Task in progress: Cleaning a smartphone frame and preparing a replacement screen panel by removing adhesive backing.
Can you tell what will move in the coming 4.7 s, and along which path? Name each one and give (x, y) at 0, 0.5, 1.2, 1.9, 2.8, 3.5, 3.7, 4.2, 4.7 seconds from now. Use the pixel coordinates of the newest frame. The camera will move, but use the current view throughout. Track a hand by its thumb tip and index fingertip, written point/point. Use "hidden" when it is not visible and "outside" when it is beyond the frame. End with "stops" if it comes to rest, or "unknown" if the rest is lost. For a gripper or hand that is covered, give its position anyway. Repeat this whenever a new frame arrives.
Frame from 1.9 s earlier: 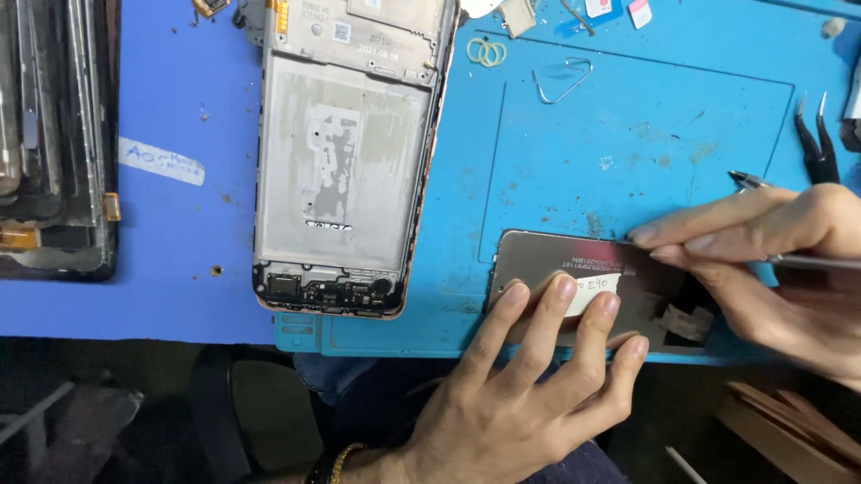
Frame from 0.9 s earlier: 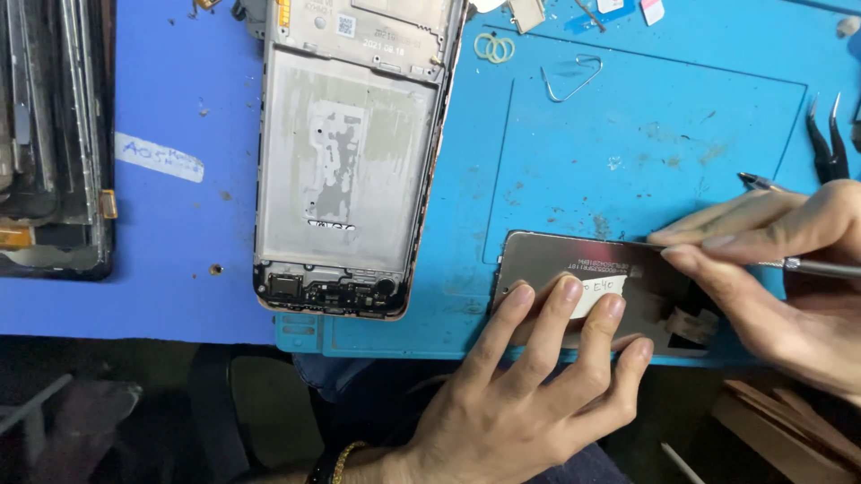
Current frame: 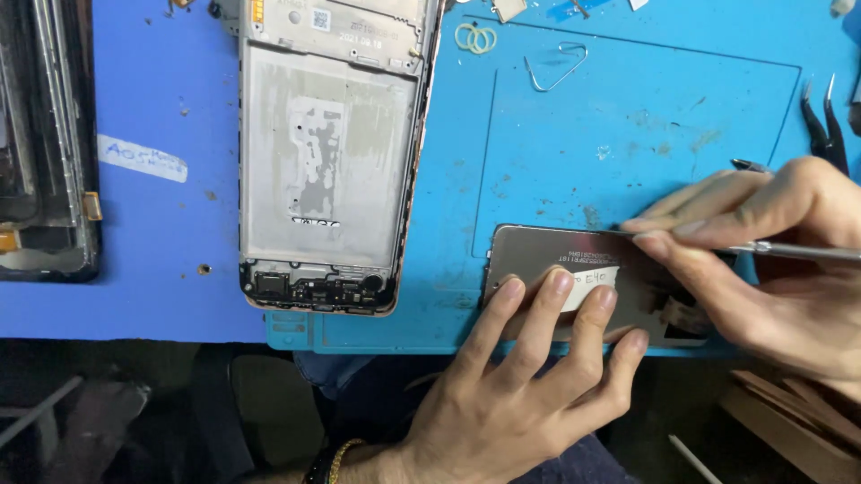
silver craft knife: (751, 246) (745, 233) (781, 245) (775, 235) (744, 237) (706, 224) (701, 218) (782, 199) (759, 213)
right hand: (660, 233)/(717, 225) (665, 225)/(717, 219) (681, 222)/(738, 215) (671, 233)/(719, 222) (651, 230)/(696, 221) (615, 221)/(673, 219) (626, 222)/(680, 215) (719, 206)/(714, 191) (710, 217)/(755, 177)

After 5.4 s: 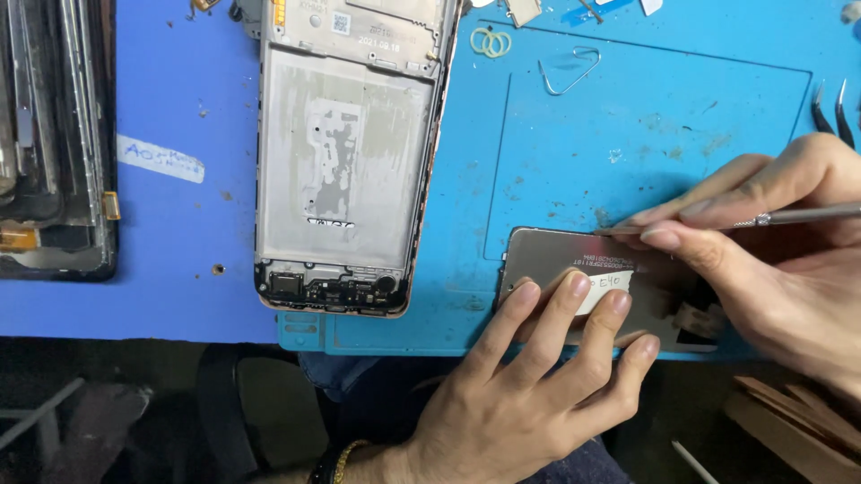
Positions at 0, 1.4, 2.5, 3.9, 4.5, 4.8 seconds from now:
silver craft knife: (748, 221) (736, 227) (771, 235) (813, 210) (820, 251) (814, 250)
phone screen panel with white sticker: (613, 290) (613, 291) (618, 292) (628, 289) (648, 295) (649, 296)
left hand: (613, 379)/(635, 339) (616, 383)/(637, 340) (613, 385)/(635, 344) (613, 383)/(640, 344) (624, 379)/(644, 335) (625, 383)/(653, 334)
right hand: (670, 215)/(719, 202) (662, 225)/(716, 217) (692, 232)/(731, 216) (753, 221)/(744, 221) (725, 237)/(780, 234) (719, 234)/(777, 237)

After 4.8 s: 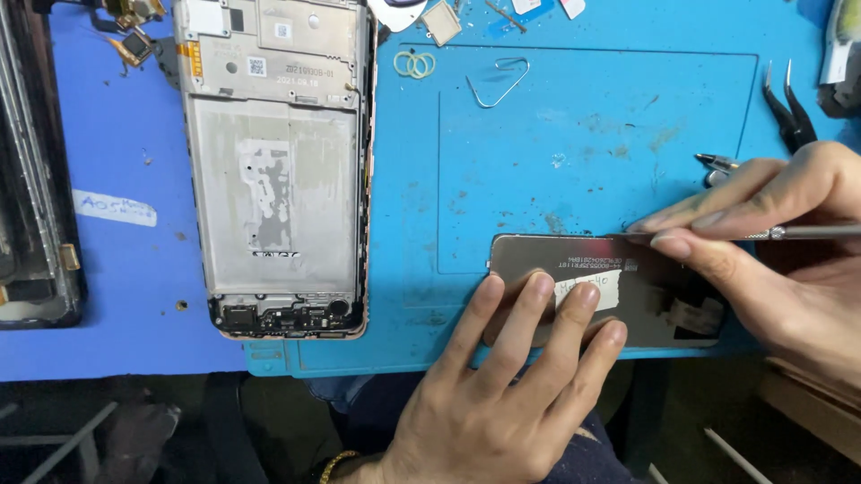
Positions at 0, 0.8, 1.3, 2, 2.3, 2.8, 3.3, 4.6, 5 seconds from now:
silver craft knife: (761, 234) (726, 226) (683, 222) (709, 220) (687, 215) (700, 211) (659, 206) (642, 212) (688, 212)
right hand: (672, 225)/(726, 224) (626, 225)/(682, 222) (608, 224)/(662, 222) (612, 219)/(666, 222) (593, 219)/(647, 220) (596, 215)/(652, 218) (576, 216)/(632, 217) (573, 217)/(632, 220) (592, 218)/(650, 220)

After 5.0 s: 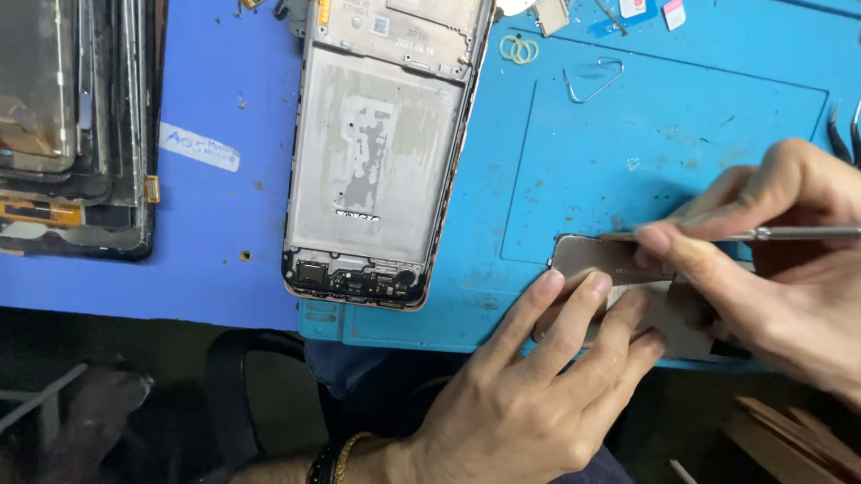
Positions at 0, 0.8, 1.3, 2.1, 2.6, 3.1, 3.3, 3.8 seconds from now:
silver craft knife: (748, 234) (762, 241) (739, 246) (775, 255) (794, 253) (781, 247) (779, 248) (770, 242)
left hand: (618, 398)/(643, 339) (619, 395)/(645, 340) (627, 389)/(651, 342) (628, 398)/(662, 345) (629, 398)/(661, 344) (624, 399)/(658, 346) stops
right hand: (647, 230)/(708, 238) (654, 234)/(715, 241) (657, 237)/(723, 244) (688, 245)/(748, 252) (719, 246)/(781, 259) (695, 237)/(757, 253) (695, 234)/(757, 250) (685, 237)/(750, 245)

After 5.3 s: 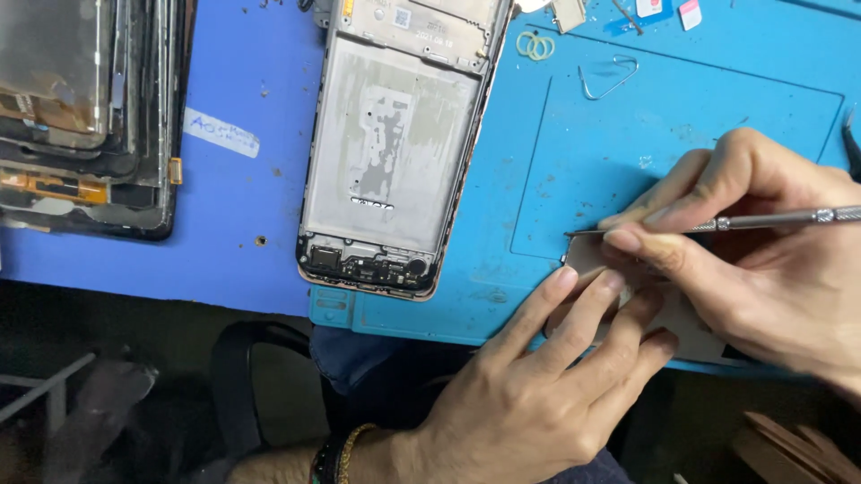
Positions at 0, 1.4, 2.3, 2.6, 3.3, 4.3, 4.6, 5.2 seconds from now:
silver craft knife: (710, 225) (722, 196) (736, 199) (710, 194) (740, 201) (721, 199) (746, 202) (747, 209)
right hand: (630, 229)/(680, 231) (637, 204)/(690, 197) (642, 201)/(692, 192) (631, 203)/(684, 201) (652, 203)/(702, 196) (636, 204)/(693, 202) (655, 205)/(705, 202) (648, 204)/(703, 205)

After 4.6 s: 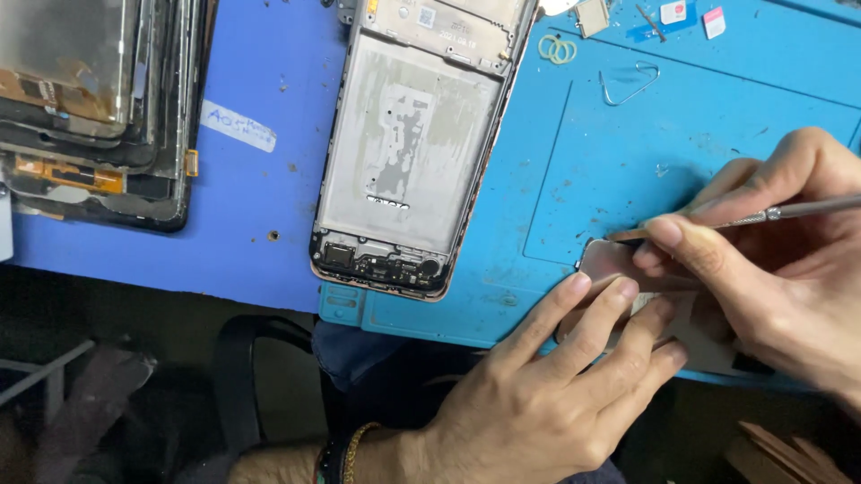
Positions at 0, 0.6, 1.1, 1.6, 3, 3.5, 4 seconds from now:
silver craft knife: (759, 216) (760, 224) (763, 231) (718, 212) (753, 233) (772, 242) (785, 242)
right hand: (667, 216)/(717, 215) (659, 215)/(716, 218) (658, 225)/(711, 227) (636, 219)/(688, 221) (668, 224)/(722, 227) (673, 231)/(732, 240) (707, 236)/(766, 252)

